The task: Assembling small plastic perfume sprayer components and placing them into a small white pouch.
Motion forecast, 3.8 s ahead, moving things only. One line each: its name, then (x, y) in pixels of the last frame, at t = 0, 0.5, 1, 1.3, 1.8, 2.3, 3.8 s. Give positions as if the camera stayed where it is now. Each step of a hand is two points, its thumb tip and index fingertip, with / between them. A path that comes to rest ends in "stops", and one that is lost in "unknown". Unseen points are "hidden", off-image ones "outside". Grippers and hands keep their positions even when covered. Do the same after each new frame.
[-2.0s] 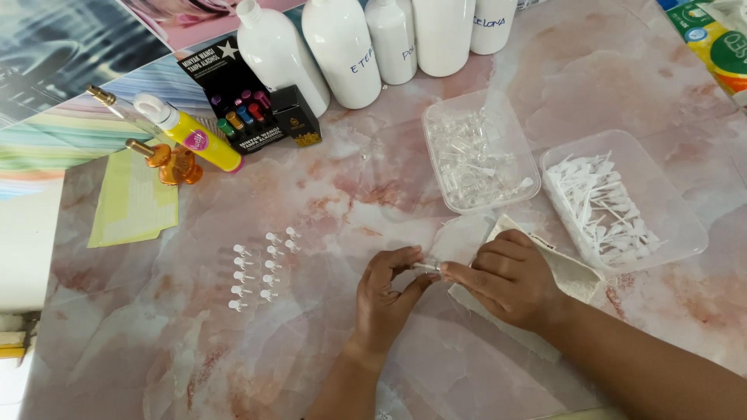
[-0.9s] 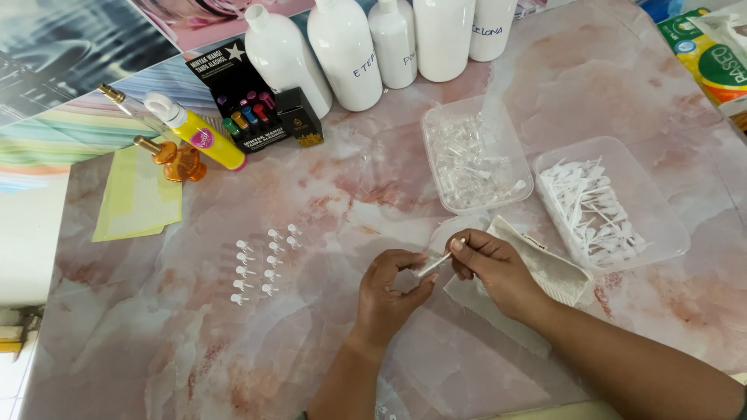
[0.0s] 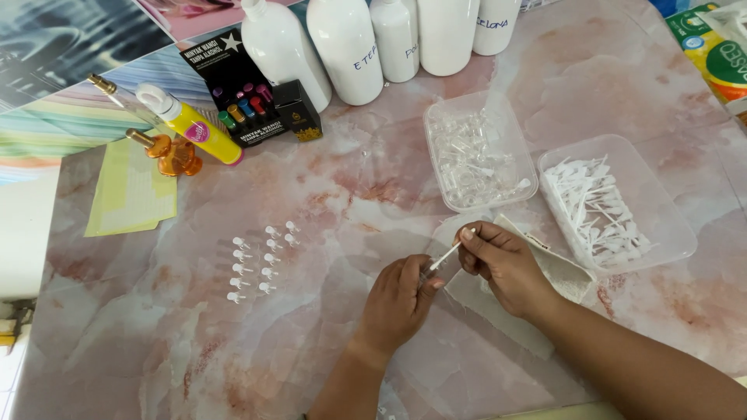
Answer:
left hand: (439, 285)/(430, 267) (427, 271)/(435, 290) (420, 262)/(435, 273) (436, 277)/(432, 251) (410, 263)/(425, 287) (430, 269)/(428, 249) (445, 284)/(437, 261)
right hand: (465, 233)/(459, 246) (455, 245)/(450, 260) (451, 247)/(442, 254) (452, 243)/(445, 247) (456, 252)/(452, 254) (455, 240)/(451, 257) (456, 245)/(447, 253)

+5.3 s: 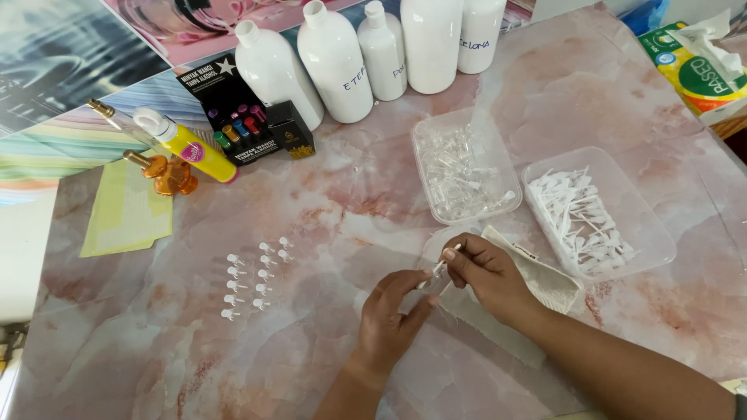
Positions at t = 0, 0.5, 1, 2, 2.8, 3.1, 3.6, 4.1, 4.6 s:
small clear vial: (428, 282) (419, 280) (418, 280) (417, 286) (420, 274) (421, 276) (414, 272) stops
left hand: (435, 297)/(426, 275) (423, 287)/(419, 271) (422, 288)/(419, 276) (404, 274)/(423, 306) (421, 284)/(413, 268) (423, 284)/(414, 274) (418, 284)/(404, 271) (416, 280)/(403, 271) (413, 279)/(402, 269)
right hand: (446, 253)/(443, 264) (444, 251)/(443, 268) (447, 244)/(452, 259) (442, 259)/(447, 276) (449, 271)/(448, 267) (453, 270)/(446, 268) (447, 273)/(437, 264) (444, 263)/(435, 260) (443, 271)/(432, 266)

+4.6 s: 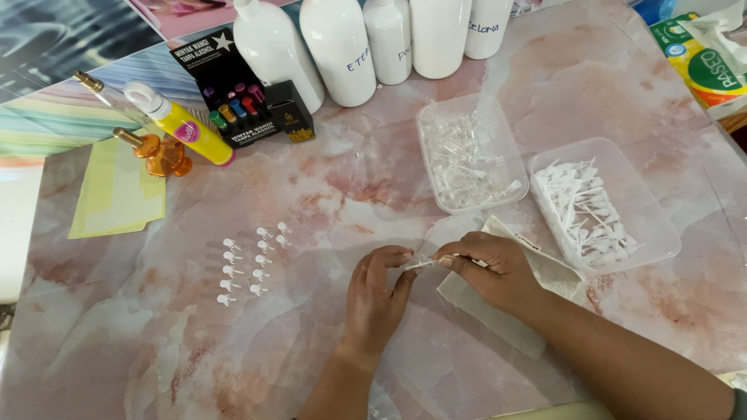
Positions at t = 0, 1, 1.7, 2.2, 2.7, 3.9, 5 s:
left hand: (414, 268)/(404, 257) (425, 268)/(411, 261) (429, 277)/(418, 263) (430, 281)/(419, 267) (424, 282)/(414, 270) (426, 276)/(409, 265) (428, 277)/(415, 266)
right hand: (445, 260)/(434, 255) (447, 252)/(439, 255) (449, 255)/(447, 255) (447, 239)/(454, 256) (457, 244)/(437, 249) (441, 276)/(429, 268) (447, 243)/(441, 259)

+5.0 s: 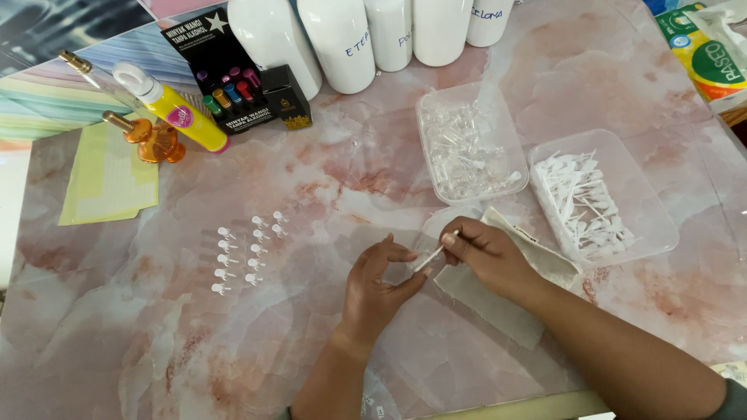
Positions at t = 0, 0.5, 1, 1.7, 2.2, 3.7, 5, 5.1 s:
white cotton swab: (435, 253) (436, 255) (433, 256) (434, 256) (433, 259) (437, 257) (451, 242) (451, 235)
small clear vial: (419, 264) (412, 262) (413, 260) (414, 259) (416, 261) (421, 261) (434, 258) (430, 245)
left hand: (426, 269)/(412, 258) (423, 271)/(408, 259) (420, 265)/(407, 256) (421, 263)/(409, 256) (423, 264)/(409, 256) (431, 271)/(412, 257) (439, 273)/(432, 248) (428, 257)/(424, 235)
right hand: (445, 235)/(439, 251) (447, 256)/(439, 249) (449, 245)/(441, 249) (444, 252)/(438, 252) (445, 255)/(439, 256) (445, 244)/(442, 253) (442, 242)/(437, 238) (445, 233)/(444, 234)

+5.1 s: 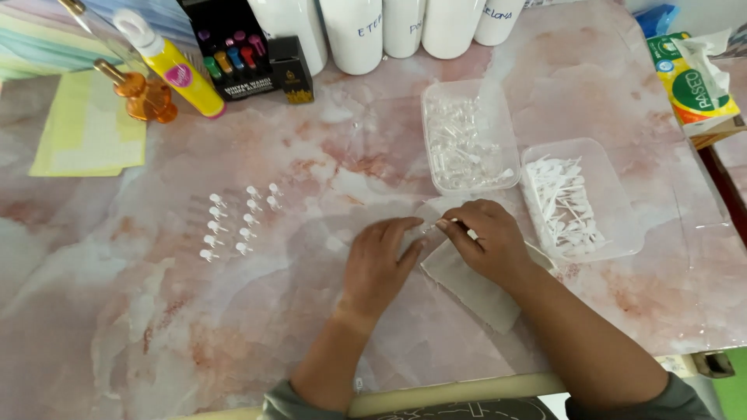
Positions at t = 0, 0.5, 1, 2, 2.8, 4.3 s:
white cotton swab: (447, 222) (434, 232) (434, 232) (435, 226) (444, 218) (443, 223)
small clear vial: (425, 230) (417, 234) (415, 234) (410, 231) (405, 233) (402, 231)
left hand: (422, 241)/(420, 220) (414, 241)/(411, 222) (412, 239)/(411, 223) (411, 236)/(408, 221) (408, 237)/(405, 221) (403, 234)/(401, 221)
right hand: (442, 219)/(440, 220) (436, 226)/(433, 229) (434, 229)/(429, 232) (443, 221)/(439, 223) (459, 208)/(455, 212) (456, 212)/(454, 216)

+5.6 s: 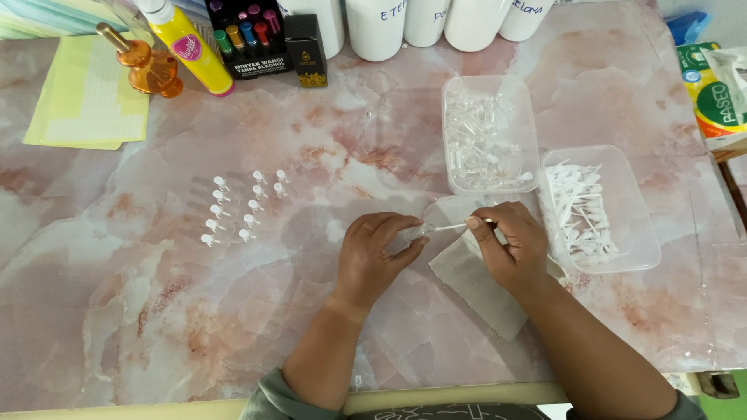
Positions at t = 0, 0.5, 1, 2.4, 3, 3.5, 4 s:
white cotton swab: (459, 225) (451, 226) (429, 198) (417, 201) stops
small clear vial: (418, 231) (423, 238) (399, 209) (430, 232) (426, 231) (428, 234) (449, 238)
off-white cloth: (495, 272) (495, 272) (495, 272) (459, 261) (463, 265) (459, 267) (469, 253)
left hand: (420, 236)/(418, 220) (430, 244)/(426, 226) (405, 220)/(398, 201) (433, 241)/(430, 221) (431, 246)/(419, 213) (425, 235)/(430, 215) (446, 262)/(444, 239)
right hand: (472, 213)/(471, 219) (462, 216)/(460, 220) (443, 225)/(428, 209) (450, 224)/(446, 220) (449, 232)/(448, 228) (450, 222)/(444, 220) (451, 220)/(449, 217)

